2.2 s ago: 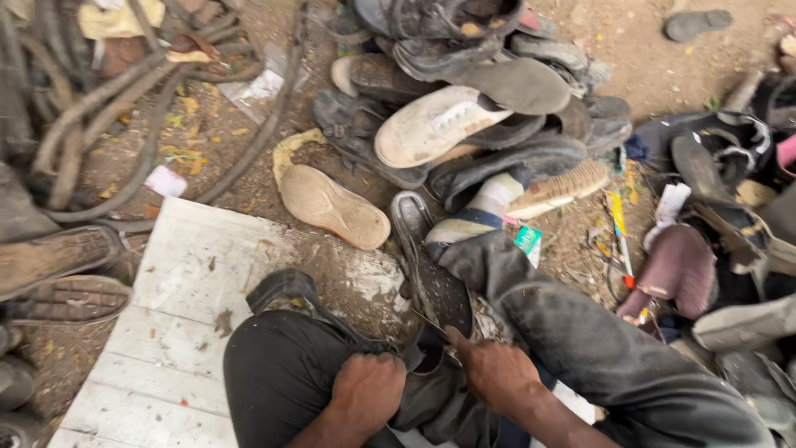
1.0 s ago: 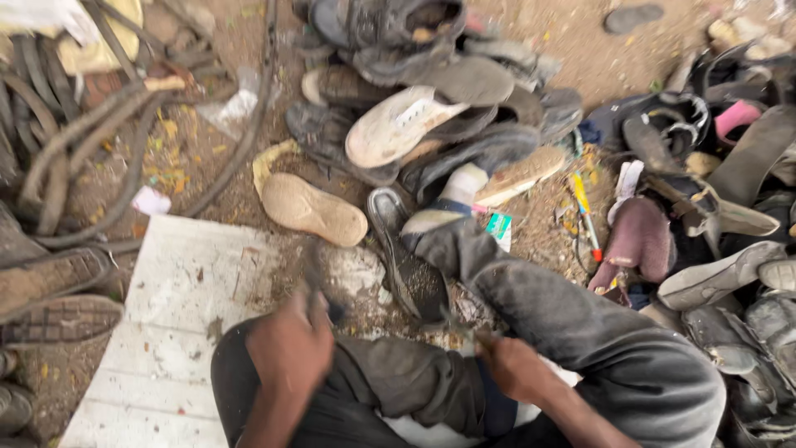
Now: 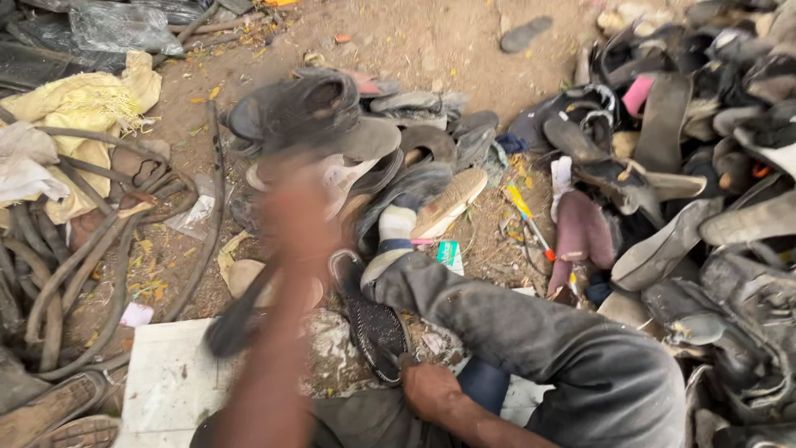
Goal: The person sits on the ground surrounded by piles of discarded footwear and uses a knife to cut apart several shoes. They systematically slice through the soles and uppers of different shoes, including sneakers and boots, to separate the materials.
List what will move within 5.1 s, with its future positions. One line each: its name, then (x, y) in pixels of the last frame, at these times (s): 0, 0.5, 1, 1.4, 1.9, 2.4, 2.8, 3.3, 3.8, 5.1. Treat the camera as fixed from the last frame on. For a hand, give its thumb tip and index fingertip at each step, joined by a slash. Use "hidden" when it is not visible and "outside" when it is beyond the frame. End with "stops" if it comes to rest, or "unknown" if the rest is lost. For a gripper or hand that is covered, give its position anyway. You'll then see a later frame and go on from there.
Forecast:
knife: (398, 362) (413, 365) (440, 320) (392, 343) (396, 328) (390, 344) (374, 370) (338, 331) (352, 351) (357, 356)
black shoe sole: (371, 319) (369, 305) (233, 350) (126, 370) outside stops
navy sneaker with orange stripes and tan sole: (267, 284) (267, 284) (267, 284) (266, 285) (309, 317) (306, 313) (325, 303) (332, 305) stops
left hand: (304, 196)/(292, 199) (381, 306)/(361, 300) (208, 350)/(220, 344) (258, 276)/(217, 287) (248, 336)/(253, 330) (298, 360)/(289, 356) (314, 340)/(314, 333) (322, 346)/(324, 341) (318, 350)/(322, 343) (315, 353)/(319, 349)
right hand: (415, 381)/(415, 370) (409, 381)/(414, 365) (444, 359)/(446, 328) (403, 373)/(404, 349) (404, 359)/(407, 336) (396, 376)/(400, 344) (389, 410)/(389, 370) (356, 357)/(366, 344) (368, 379)/(374, 368) (372, 379)/(377, 362)

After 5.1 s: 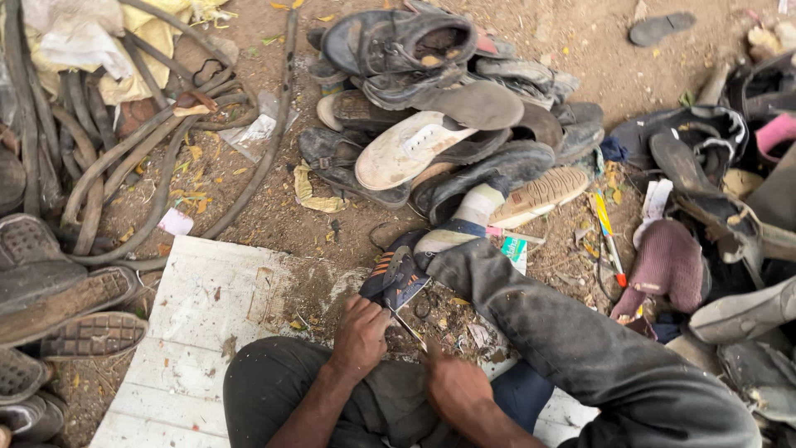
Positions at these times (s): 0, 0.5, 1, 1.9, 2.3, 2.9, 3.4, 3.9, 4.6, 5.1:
knife: (414, 335) (404, 325) (410, 362) (405, 323) (437, 384) (441, 371) (446, 390) (457, 367) (450, 382) (452, 397)
navy sneaker with orange stripes and tan sole: (393, 280) (393, 283) (397, 285) (399, 290) (396, 291) (411, 296) (425, 302) (434, 303) (439, 306) (441, 315)
left hand: (381, 326)/(386, 323) (390, 327)/(389, 320) (391, 328)/(389, 321) (399, 335)/(401, 326) (390, 334)/(389, 322) (414, 339)/(409, 337) (429, 343)/(427, 341) (450, 341)/(455, 339) (450, 345)/(454, 341) (467, 392)/(471, 369)
right hand: (428, 362)/(432, 345) (413, 355)/(418, 348) (408, 385)/(418, 380) (421, 342)/(421, 328) (451, 401)/(455, 396) (444, 384)/(450, 379) (446, 399)/(453, 400) (457, 395)/(467, 391) (448, 411)/(451, 410) (436, 399)/(435, 384)

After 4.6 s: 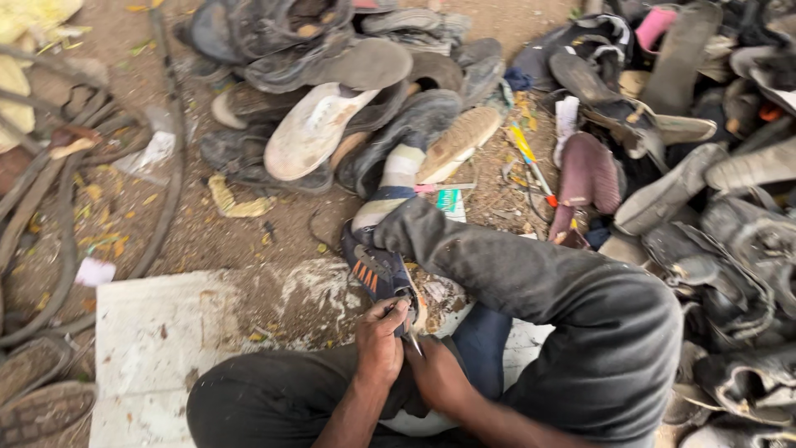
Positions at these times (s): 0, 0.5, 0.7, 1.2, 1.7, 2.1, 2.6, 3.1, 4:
knife: (414, 342) (420, 356) (422, 361) (437, 340) (434, 342) (429, 339) (459, 352) (413, 290) (397, 300)
navy sneaker with orange stripes and tan sole: (383, 274) (384, 282) (390, 283) (401, 283) (406, 281) (408, 276) (373, 308) (354, 298) (354, 303)
left hand: (402, 308)/(405, 303) (423, 346)/(424, 324) (420, 352)/(409, 343) (444, 312)/(433, 317) (430, 282)/(430, 282) (426, 276)/(425, 282) (417, 320)/(415, 313) (388, 274)/(379, 269) (373, 265)/(372, 268)
right hand: (417, 369)/(420, 368) (405, 362)/(402, 349) (413, 368)/(412, 355) (412, 316)/(414, 310) (429, 353)/(442, 341) (422, 361)/(435, 357) (450, 363)/(455, 347) (413, 305)/(416, 291) (396, 313)/(401, 304)

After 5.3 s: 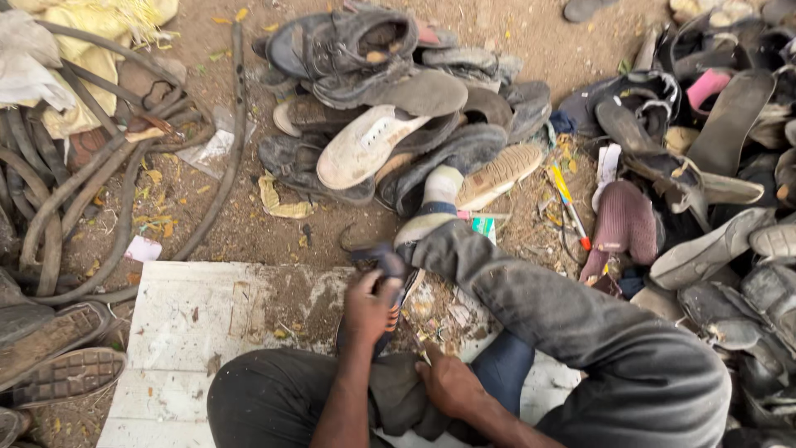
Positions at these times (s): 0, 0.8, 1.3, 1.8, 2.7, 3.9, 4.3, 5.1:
knife: (420, 348) (443, 341) (431, 342) (433, 374) (444, 322) (456, 369) (443, 386) (423, 336)
navy sneaker with orange stripes and tan sole: (377, 311) (404, 314) (401, 314) (398, 313) (415, 296) (435, 299) (428, 303) (419, 306)
navy sneaker upper with orange stripes: hidden hidden hidden hidden (405, 274) (416, 285) (401, 292) (375, 262)
left hand: (393, 284)/(383, 277) (421, 297)/(417, 309) (403, 292)/(404, 292) (405, 291)/(397, 284) (435, 311)/(423, 329) (436, 309)/(439, 326) (412, 314)/(416, 326) (401, 289)/(386, 258)
right hand: (421, 368)/(431, 349) (448, 348)/(455, 339) (440, 368)/(449, 360) (446, 400)/(452, 390) (454, 347)/(459, 337) (454, 385)/(462, 368) (444, 403)/(454, 378) (424, 370)/(420, 338)

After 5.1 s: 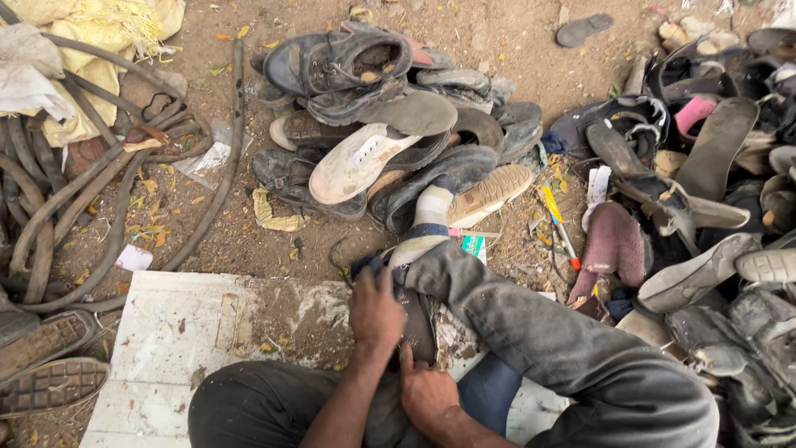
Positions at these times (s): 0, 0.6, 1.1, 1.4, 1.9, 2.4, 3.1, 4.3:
knife: (417, 352) (402, 310) (418, 325) (382, 287) (379, 293) (391, 337) (428, 350) (402, 372)
navy sneaker with orange stripes and tan sole: (414, 321) (394, 316) (402, 320) (400, 325) (395, 321) (396, 324) (403, 315) (403, 315)
navy sneaker upper with orange stripes: (371, 276) (362, 284) (350, 278) (348, 281) (348, 283) (346, 297) (334, 325) (372, 364)
left hand: (396, 304)/(382, 273) (364, 299)/(357, 297) (365, 293)/(353, 279) (371, 289)/(365, 298) (368, 294)/(360, 304) (357, 304)/(350, 313) (384, 365)/(359, 362) outside
right hand: (417, 386)/(415, 353) (409, 342)/(419, 326) (421, 351)/(426, 325) (383, 300)/(384, 281) (385, 319)/(384, 302) (390, 346)/(387, 322) (439, 385)/(432, 359) (448, 406)/(420, 375)

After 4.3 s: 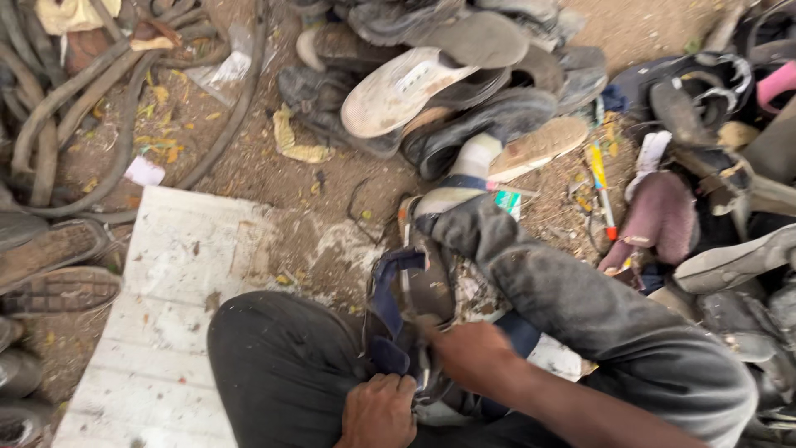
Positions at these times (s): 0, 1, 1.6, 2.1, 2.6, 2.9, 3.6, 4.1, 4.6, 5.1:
knife: (420, 324) (437, 324) (475, 323) (494, 290) (451, 300) (444, 291) (475, 293) (478, 294) (473, 313) (469, 317)
navy sneaker with orange stripes and tan sole: (428, 268) (428, 268) (445, 282) (187, 235) (129, 217) (72, 199) outside stops
navy sneaker upper with orange stripes: (391, 311) (350, 251) hidden hidden hidden hidden hidden hidden hidden hidden
dusty black shoe: (328, 109) (328, 109) (328, 109) (328, 109) (339, 110) (317, 187) (361, 250) (363, 243) (377, 250) (385, 241)
white lace-up sneaker: (399, 92) (399, 92) (399, 92) (399, 92) (399, 92) (420, 120) (386, 122) (382, 156) stops
left hand: (413, 405)/(409, 397) (353, 262)/(329, 247) (479, 248)/(455, 224) (293, 275)/(282, 270) (359, 146)/(336, 88) (337, 182)/(327, 188) (316, 228)/(342, 230) (360, 269)/(359, 246) (398, 259)/(385, 241) (403, 259)/(399, 237)
right hand: (465, 363)/(439, 329) (446, 345)/(444, 322) (476, 332)/(477, 323) (500, 326)/(500, 308) (459, 324)/(458, 304) (455, 313)/(455, 295) (483, 324)/(482, 301) (487, 325)/(487, 307) (481, 345)/(485, 327) (475, 350)/(480, 329)

